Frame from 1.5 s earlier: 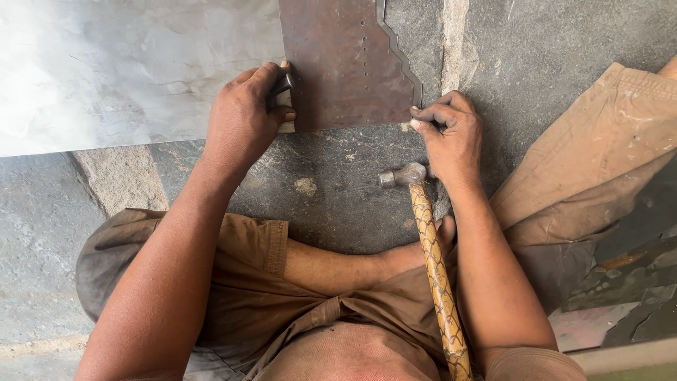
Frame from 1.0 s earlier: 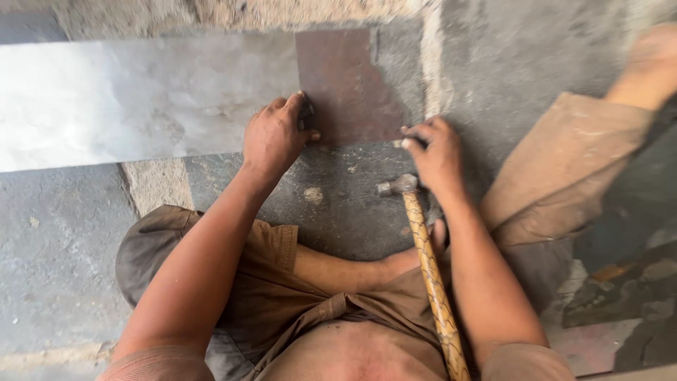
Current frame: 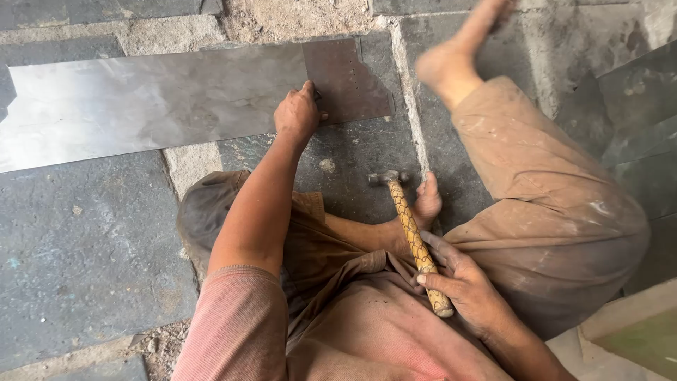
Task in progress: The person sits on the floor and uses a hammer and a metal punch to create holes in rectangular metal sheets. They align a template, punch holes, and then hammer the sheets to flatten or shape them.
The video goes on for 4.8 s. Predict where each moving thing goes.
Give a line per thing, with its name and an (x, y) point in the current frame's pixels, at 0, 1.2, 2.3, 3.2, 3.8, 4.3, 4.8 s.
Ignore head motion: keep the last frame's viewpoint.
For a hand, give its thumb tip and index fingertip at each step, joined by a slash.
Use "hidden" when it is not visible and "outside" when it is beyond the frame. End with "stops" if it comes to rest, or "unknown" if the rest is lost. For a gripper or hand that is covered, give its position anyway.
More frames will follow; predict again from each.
ball-peen hammer with yellow patterned handle: (413, 235) (415, 215) (468, 136) (441, 123) (469, 102) (499, 99) (429, 108)
dark metal punch: (316, 95) (350, 87) (351, 104) (344, 91) (343, 83) (354, 89) (344, 75)
left hand: (322, 111)/(311, 92) (350, 92)/(346, 81) (355, 114)/(352, 105) (355, 98)/(351, 90) (352, 92)/(346, 87) (354, 96)/(349, 84) (351, 85)/(345, 77)
right hand: (420, 277)/(416, 236) (431, 235)/(413, 211) (475, 212)/(483, 174) (458, 182)/(468, 151) (469, 173)/(479, 139) (478, 159)/(487, 130) (447, 165)/(456, 135)

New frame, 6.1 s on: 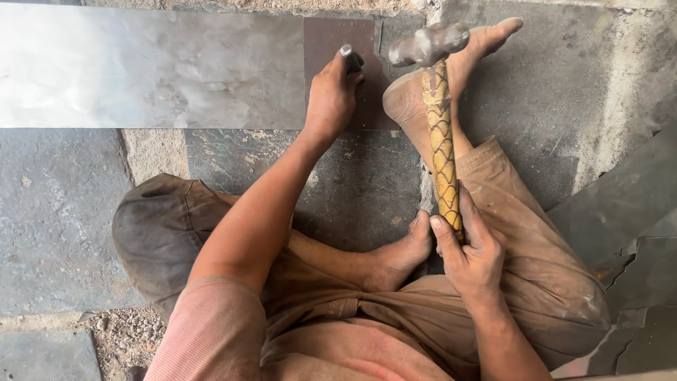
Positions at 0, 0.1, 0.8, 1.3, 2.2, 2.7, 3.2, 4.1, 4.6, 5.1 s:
ball-peen hammer with yellow patterned handle: (440, 129) (443, 128) (420, 130) (447, 123) (423, 107) (452, 99) (459, 100) (487, 92) (420, 98) (540, 62)
dark metal punch: (351, 58) (352, 60) (366, 72) (353, 46) (368, 51) (348, 36) (369, 49) (354, 28) (370, 37) outside
left hand: (357, 71)/(351, 61) (357, 74)/(352, 60) (362, 84)/(358, 61) (357, 62)/(353, 44) (359, 67)/(363, 43) (357, 53)/(350, 42) (361, 64)/(360, 39) (357, 44)/(353, 32) (360, 53)/(362, 26) (359, 17)/(354, 3)
right hand: (436, 218)/(457, 182) (437, 218)/(460, 182) (430, 206)/(454, 173) (439, 212)/(460, 175) (431, 186)/(454, 152) (441, 194)/(463, 155) (442, 189)/(467, 153) (458, 190)/(484, 152) (431, 172)/(453, 138) (487, 187)/(509, 151)

